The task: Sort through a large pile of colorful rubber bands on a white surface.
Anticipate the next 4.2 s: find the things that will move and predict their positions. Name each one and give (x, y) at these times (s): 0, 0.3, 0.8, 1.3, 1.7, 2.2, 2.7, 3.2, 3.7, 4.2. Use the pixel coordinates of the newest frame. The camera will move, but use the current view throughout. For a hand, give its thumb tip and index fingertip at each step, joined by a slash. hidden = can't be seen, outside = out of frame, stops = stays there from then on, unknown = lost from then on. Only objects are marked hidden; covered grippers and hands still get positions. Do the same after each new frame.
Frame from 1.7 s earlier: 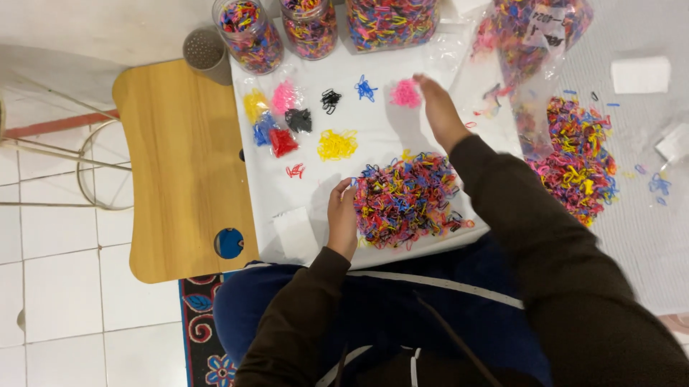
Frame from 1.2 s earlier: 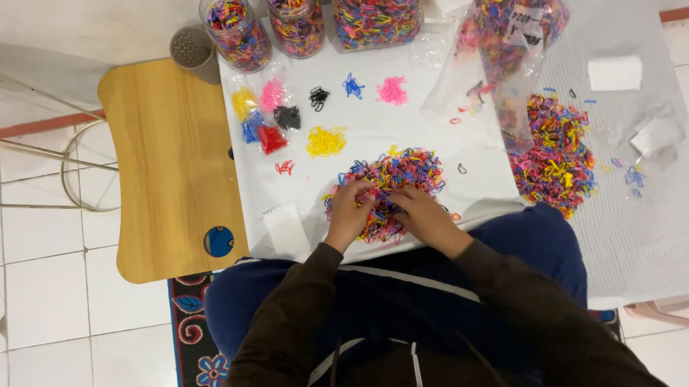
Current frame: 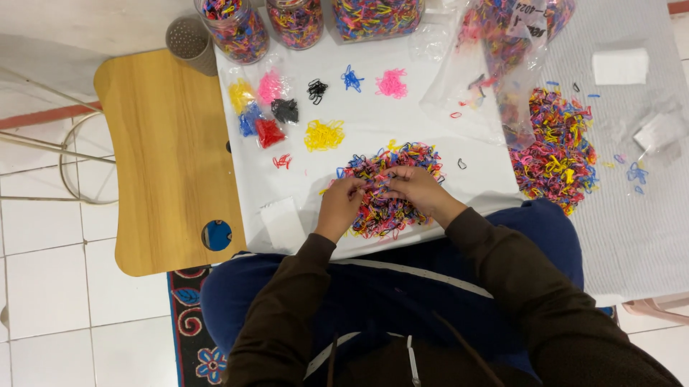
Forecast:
left hand: (362, 192)/(365, 184) (377, 188)/(377, 175) (366, 180)/(365, 177) (370, 182)/(369, 178) (374, 187)/(371, 181) (362, 183)/(361, 179) (363, 182)/(360, 180) (373, 190)/(372, 183) (372, 185)/(370, 180) (367, 183)/(369, 180)
right hand: (386, 181)/(380, 173) (379, 187)/(373, 179) (384, 181)/(378, 175) (379, 185)/(376, 173) (381, 189)/(378, 175) (386, 182)/(382, 176) (377, 195)/(377, 189) (377, 195)/(374, 186) (377, 186)/(374, 180) (373, 185)/(370, 180)

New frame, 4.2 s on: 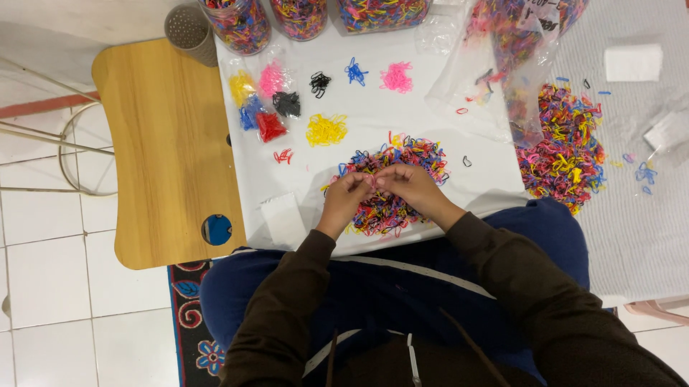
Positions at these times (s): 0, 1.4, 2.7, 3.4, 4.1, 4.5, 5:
small bunch of pink rubber bands: (372, 182) (374, 178) (345, 172) (344, 175) (396, 98) (395, 81) (395, 81)
left hand: (370, 180)/(372, 177) (376, 181)/(368, 171) (334, 162)/(348, 157) (326, 161)/(345, 157) (320, 165)/(336, 147) (320, 166)/(339, 153) (358, 187)/(355, 175)
right hand: (377, 182)/(374, 177) (375, 180)/(371, 171) (380, 137)/(379, 137) (360, 148)/(363, 149) (397, 88)/(399, 91) (410, 58)/(408, 53) (406, 130)/(404, 122)

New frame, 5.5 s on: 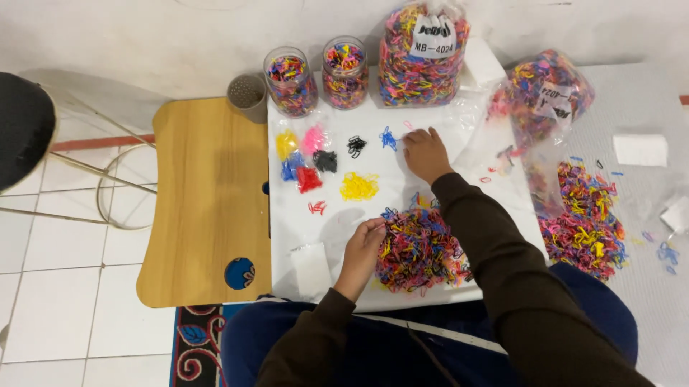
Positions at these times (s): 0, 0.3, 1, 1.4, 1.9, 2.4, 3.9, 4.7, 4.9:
yellow rubber bands: (423, 201) (423, 201) (423, 201) (422, 200) (385, 190) (358, 188) hidden hidden hidden
left hand: (383, 229)/(384, 219) (384, 231)/(387, 220) (379, 224)/(381, 217) (384, 232)/(383, 224) (379, 228)/(381, 222) (374, 230)/(377, 224) (402, 249)/(401, 244) (409, 236)/(405, 221) (405, 235)/(405, 224)
right hand: (404, 149)/(403, 141) (412, 139)/(414, 131) (427, 170)/(424, 164) (421, 204)/(420, 195) (384, 191)/(384, 188) (407, 178)/(404, 173) (414, 233)/(412, 230) (415, 237)/(407, 226) (409, 245)/(401, 230)

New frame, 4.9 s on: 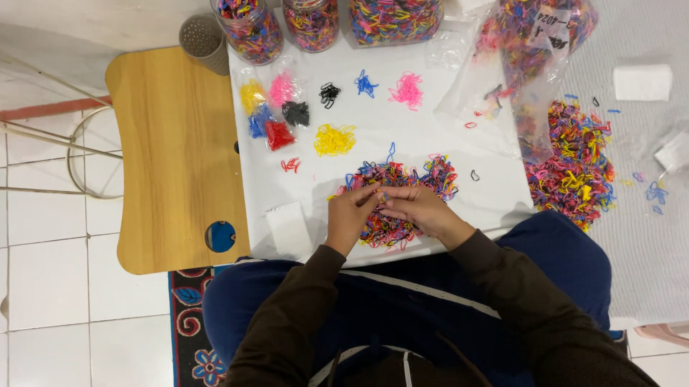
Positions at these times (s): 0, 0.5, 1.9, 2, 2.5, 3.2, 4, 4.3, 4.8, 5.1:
blue rubber band: (392, 151) (392, 151) (391, 155) (388, 157) (368, 87) (363, 91) hidden hidden hidden hidden
blue rubber band: hidden hidden hidden hidden hidden (361, 175) (366, 180) (368, 177) (366, 90) (362, 88)
left hand: (381, 195)/(380, 183) (367, 186)/(370, 179) (341, 181)/(343, 175) (341, 182)/(342, 176) (337, 179)/(339, 174) (340, 183)/(341, 177) (346, 179)/(359, 173) (350, 179)/(356, 174) (345, 186)/(346, 181) (354, 186)/(353, 180)
right hand: (386, 204)/(378, 189) (391, 199)/(382, 184) (392, 158)/(387, 156) (388, 159)/(388, 158) (372, 88)/(371, 89) (369, 178)/(360, 166) (378, 184)/(369, 175) (373, 176)/(370, 171) (369, 91)/(368, 86) (366, 176)/(362, 162)

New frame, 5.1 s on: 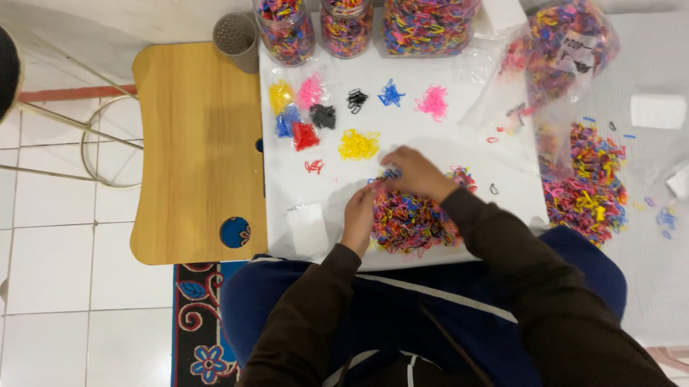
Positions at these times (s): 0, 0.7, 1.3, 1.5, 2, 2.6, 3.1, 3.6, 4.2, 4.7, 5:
left hand: (376, 190)/(374, 184) (410, 250)/(412, 225) (400, 267)/(404, 234) (400, 265)/(406, 233) (399, 262)/(401, 229) (398, 261)/(404, 234) (396, 260)/(402, 234) (396, 260)/(397, 227) stops
right hand: (387, 181)/(384, 167) (439, 221)/(435, 211) (446, 215)/(438, 204) (417, 233)/(407, 211) (436, 222)/(432, 203) (434, 228)/(432, 222) (406, 169)/(413, 158) (386, 150)/(389, 148) (403, 195)/(401, 190) (467, 209)/(462, 201) (455, 228)/(457, 207)

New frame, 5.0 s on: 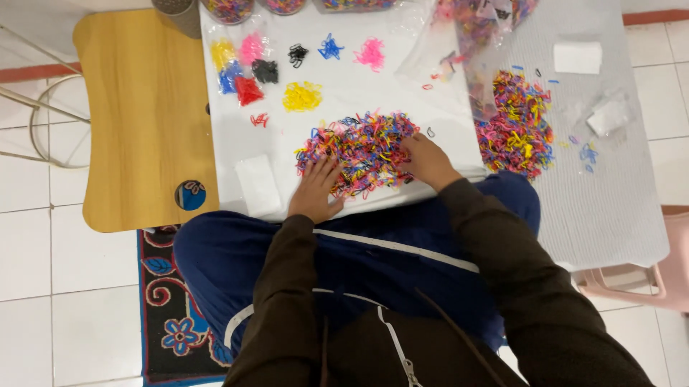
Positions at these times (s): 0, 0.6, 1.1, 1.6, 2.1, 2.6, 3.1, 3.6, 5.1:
small clump of coral-pink rubber bands: hidden (398, 133) (385, 130) (387, 135) (379, 131) (365, 142) (363, 140) (353, 149) (372, 127)
left hand: (345, 200)/(344, 164) (345, 200)/(344, 163) (374, 149)/(367, 132) (394, 148)/(387, 134) (382, 137)/(380, 132) (359, 139)/(362, 140) (354, 143)/(363, 135) (352, 147)/(355, 138) (361, 133)/(360, 125)
right hand: (400, 168)/(402, 148) (398, 133)/(397, 127) (383, 127)/(380, 124) (400, 108)/(372, 124) (412, 105)/(376, 117) (409, 109)/(377, 120) (382, 131)/(373, 127) (384, 135)/(379, 130) (376, 127)/(375, 122)

